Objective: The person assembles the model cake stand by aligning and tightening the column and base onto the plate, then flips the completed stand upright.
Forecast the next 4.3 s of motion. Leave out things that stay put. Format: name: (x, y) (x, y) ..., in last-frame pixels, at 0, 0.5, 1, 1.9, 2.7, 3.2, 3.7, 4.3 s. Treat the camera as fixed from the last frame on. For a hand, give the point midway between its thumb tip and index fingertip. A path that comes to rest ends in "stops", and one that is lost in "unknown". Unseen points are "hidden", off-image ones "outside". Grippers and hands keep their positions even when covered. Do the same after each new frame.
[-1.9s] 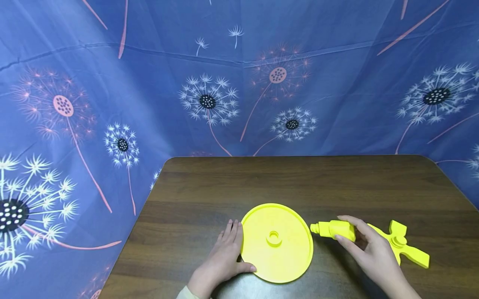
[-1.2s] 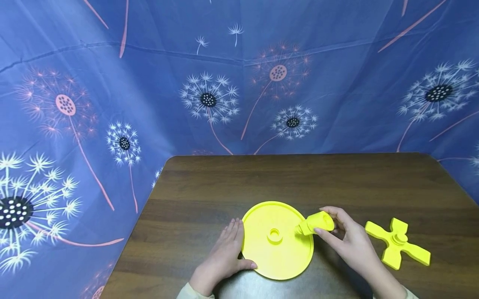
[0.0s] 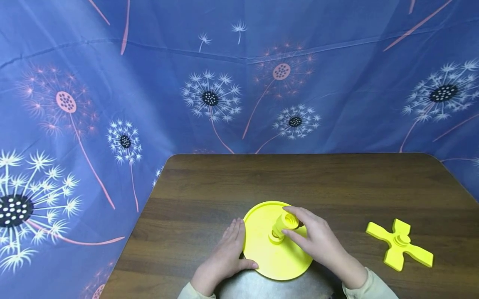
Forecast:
right hand: (289, 222) (282, 227) (280, 227) (281, 228) (281, 226) (280, 228) (282, 228) (280, 222)

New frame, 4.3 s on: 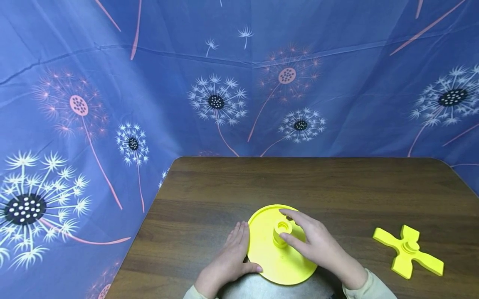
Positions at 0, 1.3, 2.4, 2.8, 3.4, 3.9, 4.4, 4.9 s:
right hand: (285, 226) (284, 230) (288, 225) (288, 228) (287, 233) (288, 234) (289, 235) (285, 226)

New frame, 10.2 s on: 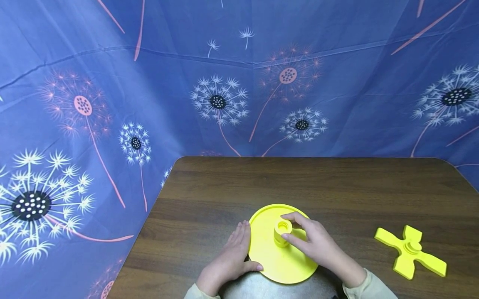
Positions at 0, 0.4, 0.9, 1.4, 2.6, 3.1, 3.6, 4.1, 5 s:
yellow cross-shaped base: (409, 250) (409, 250) (409, 250) (409, 250) (409, 250) (407, 247) (405, 243) (402, 240) (333, 221)
right hand: (287, 229) (287, 229) (288, 230) (290, 228) (438, 252) unknown

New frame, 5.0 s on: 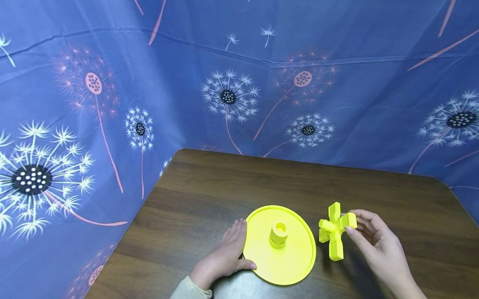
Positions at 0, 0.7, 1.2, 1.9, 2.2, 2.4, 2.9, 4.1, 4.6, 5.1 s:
yellow cross-shaped base: (335, 229) (295, 224) (283, 217) (281, 222) (281, 221) (277, 222) (282, 225) stops
right hand: (356, 224) (305, 217) (283, 222) (267, 236) (264, 237) (274, 232) (304, 218) (311, 244) (301, 253) (296, 258)

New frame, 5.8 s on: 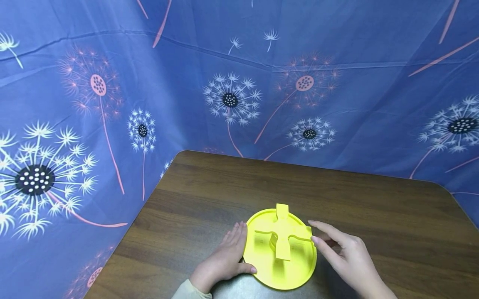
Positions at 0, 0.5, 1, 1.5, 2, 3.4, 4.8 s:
right hand: (317, 234) (310, 232) (312, 242) (309, 251) (299, 258) (314, 240) (295, 258)

